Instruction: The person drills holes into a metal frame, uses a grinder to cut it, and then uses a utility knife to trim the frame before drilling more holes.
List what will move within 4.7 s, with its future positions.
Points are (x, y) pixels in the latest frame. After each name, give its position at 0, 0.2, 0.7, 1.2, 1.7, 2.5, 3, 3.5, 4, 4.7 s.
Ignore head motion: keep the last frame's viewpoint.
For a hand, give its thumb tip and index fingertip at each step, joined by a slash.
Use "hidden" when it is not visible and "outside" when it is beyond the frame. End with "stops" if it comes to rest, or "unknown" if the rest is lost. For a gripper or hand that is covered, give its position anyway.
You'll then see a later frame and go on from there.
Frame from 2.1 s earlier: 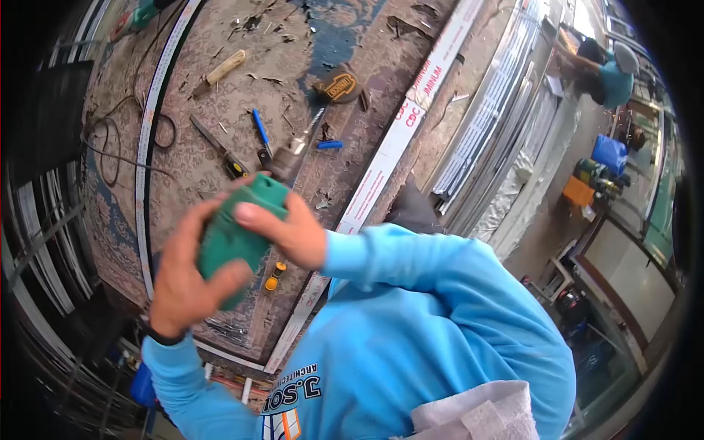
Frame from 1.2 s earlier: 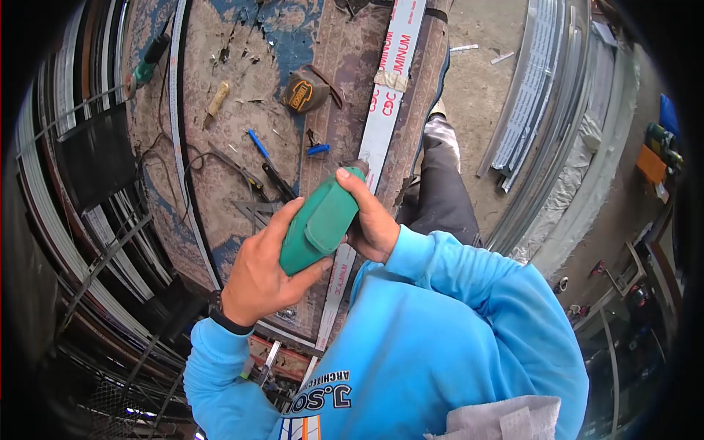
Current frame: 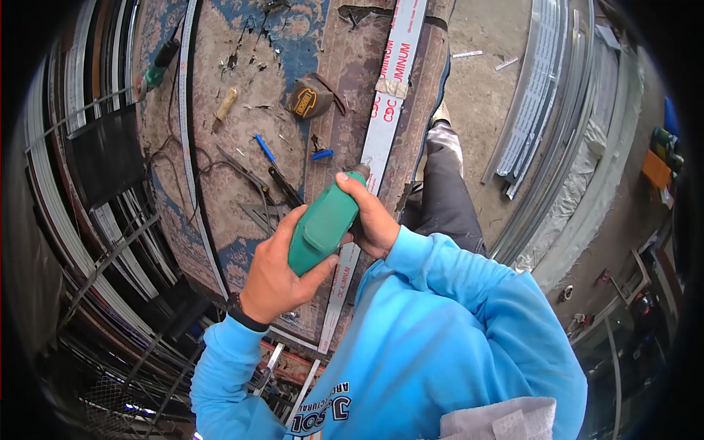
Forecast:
green corded electric drill: (326, 223) (317, 218) (312, 200) (326, 215) (328, 211) (313, 205) (330, 210) (428, 206) (318, 218) (322, 211)
left hand: (331, 259)/(307, 206) (324, 249)/(302, 205) (317, 227)/(307, 197) (330, 254)/(309, 196) (331, 248)/(314, 194) (314, 239)/(303, 207) (336, 242)/(317, 206) (437, 266)/(439, 209) (323, 258)/(295, 204) (323, 248)/(301, 196)
right hand: (343, 173)/(324, 199) (335, 169)/(317, 192) (339, 159)/(314, 177) (355, 167)/(325, 189) (358, 164)/(328, 186) (339, 162)/(318, 184) (353, 163)/(330, 186) (425, 171)/(395, 182) (345, 175)/(323, 196) (352, 164)/(324, 187)

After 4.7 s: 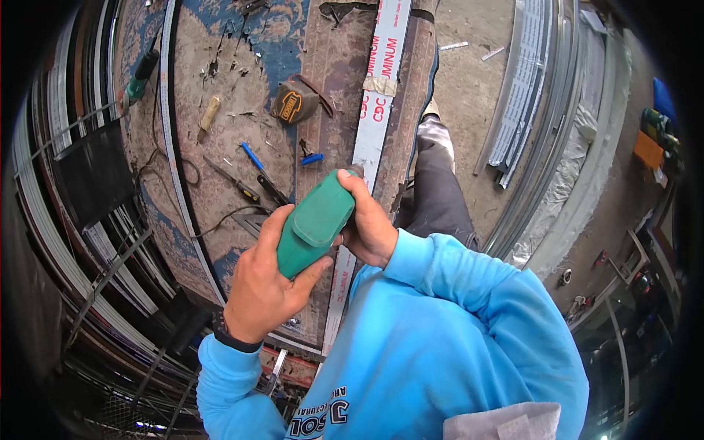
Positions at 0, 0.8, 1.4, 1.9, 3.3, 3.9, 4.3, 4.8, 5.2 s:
green corded electric drill: (317, 222) (327, 230) (266, 163) (272, 178) (317, 218) (327, 236) (284, 199) (281, 188) (313, 222)
left hand: (321, 262)/(293, 208) (332, 270)/(300, 222) (248, 169)/(253, 159) (259, 190)/(257, 175) (315, 258)/(289, 203) (334, 278)/(296, 230) (281, 232)/(256, 183) (275, 221)/(256, 172) (319, 267)/(285, 204)
right hand: (344, 170)/(316, 196) (346, 181)/(320, 201) (304, 135)/(279, 148) (307, 140)/(285, 161) (343, 171)/(314, 190) (345, 188)/(318, 203) (323, 159)/(294, 176) (322, 145)/(290, 166) (342, 170)/(308, 193)

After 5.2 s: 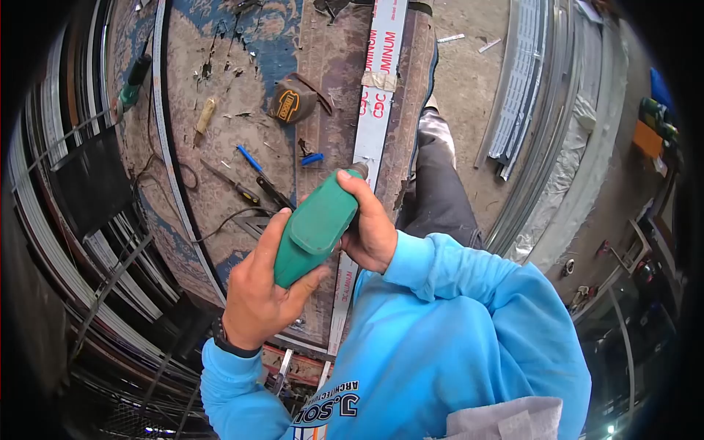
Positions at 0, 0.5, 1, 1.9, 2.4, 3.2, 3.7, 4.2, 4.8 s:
green corded electric drill: (317, 225) (324, 224) (319, 224) (294, 199) (292, 200) (312, 219) (273, 177) (288, 203) (321, 306)
left hand: (325, 273)/(287, 209) (325, 267)/(296, 206) (318, 264)/(290, 206) (293, 239)/(267, 183) (286, 240)/(261, 181) (313, 264)/(285, 204) (252, 195)/(252, 166) (285, 235)/(267, 182) (326, 335)/(299, 301)
right hand: (344, 171)/(310, 195) (349, 173)/(317, 194) (346, 172)/(314, 194) (333, 157)/(303, 172) (328, 152)/(298, 173) (343, 170)/(314, 190) (311, 143)/(286, 156) (331, 167)/(303, 174) (322, 261)/(316, 283)

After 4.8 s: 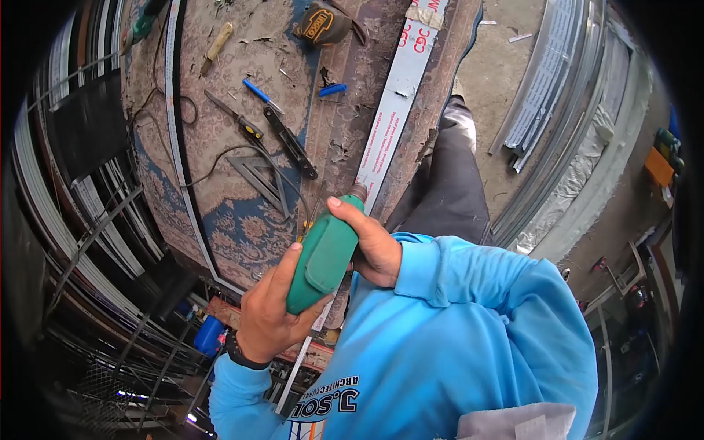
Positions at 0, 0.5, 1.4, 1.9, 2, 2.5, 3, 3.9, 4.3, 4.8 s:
green corded electric drill: (326, 253) (327, 246) (297, 230) (314, 250) (320, 249) (334, 253) (327, 258) (343, 256) (358, 265) (307, 235)
left hand: (327, 293)/(299, 239) (331, 288)/(301, 234) (300, 264)/(276, 225) (324, 286)/(289, 247) (336, 283)/(300, 245) (343, 286)/(312, 256) (328, 298)/(299, 251) (345, 297)/(315, 253) (363, 308)/(333, 266) (311, 269)/(286, 232)
right hand: (334, 195)/(320, 226) (336, 194)/(321, 223) (315, 182)/(302, 209) (324, 200)/(315, 227) (330, 200)/(322, 224) (323, 216)/(329, 230) (340, 208)/(322, 235) (352, 207)/(333, 228) (364, 214)/(340, 234) (332, 192)/(311, 211)

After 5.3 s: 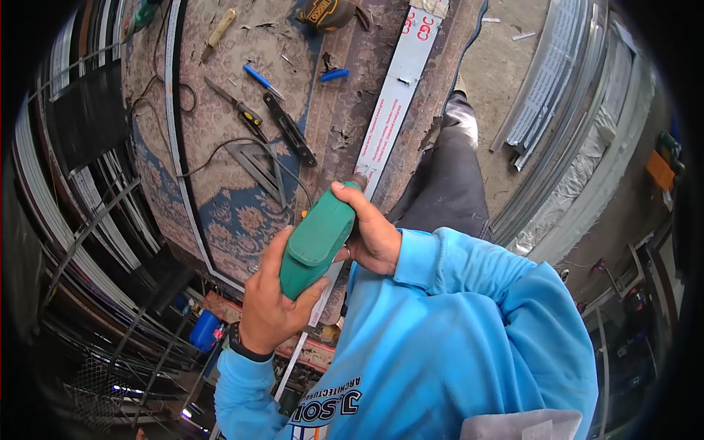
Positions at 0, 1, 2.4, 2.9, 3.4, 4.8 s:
green corded electric drill: (319, 238) (339, 242) (313, 237) (318, 235) (330, 247) (314, 238)
left hand: (326, 282)/(289, 226) (345, 284)/(309, 243) (318, 279)/(285, 224) (321, 276)/(291, 223) (332, 288)/(298, 246) (316, 282)/(287, 225)
right hand: (338, 181)/(314, 210) (346, 191)/(329, 212) (335, 182)/(313, 205) (338, 186)/(314, 211) (340, 199)/(322, 219) (334, 183)/(317, 213)

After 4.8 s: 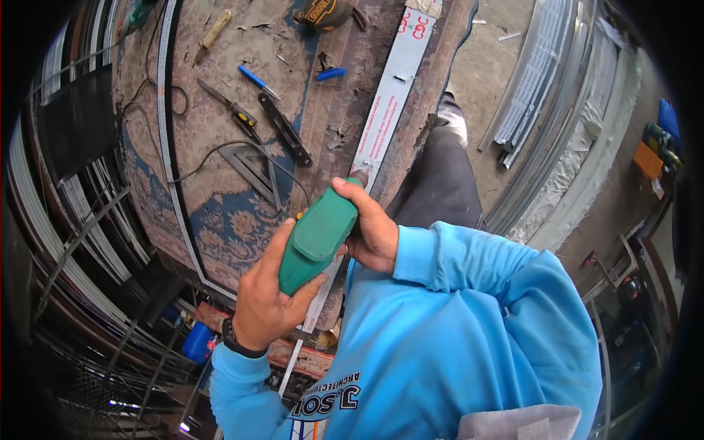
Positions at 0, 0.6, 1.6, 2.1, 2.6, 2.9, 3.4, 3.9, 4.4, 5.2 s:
green corded electric drill: (319, 233) (323, 230) (350, 241) (277, 182) (296, 203) (307, 228) (287, 203) (266, 168) (160, 174) (186, 140)
left hand: (323, 278)/(292, 219) (326, 270)/(297, 212) (355, 277)/(325, 232) (255, 209)/(248, 169) (293, 240)/(268, 183) (304, 272)/(278, 214) (277, 236)/(255, 188) (250, 182)/(251, 149) (201, 221)/(150, 178) (196, 115)/(175, 127)
right hand: (337, 177)/(319, 208) (340, 172)/(322, 202) (356, 191)/(337, 206) (316, 147)/(287, 161) (325, 153)/(299, 176) (335, 174)/(308, 201) (324, 158)/(294, 179) (306, 138)/(282, 148) (195, 142)/(206, 132) outside

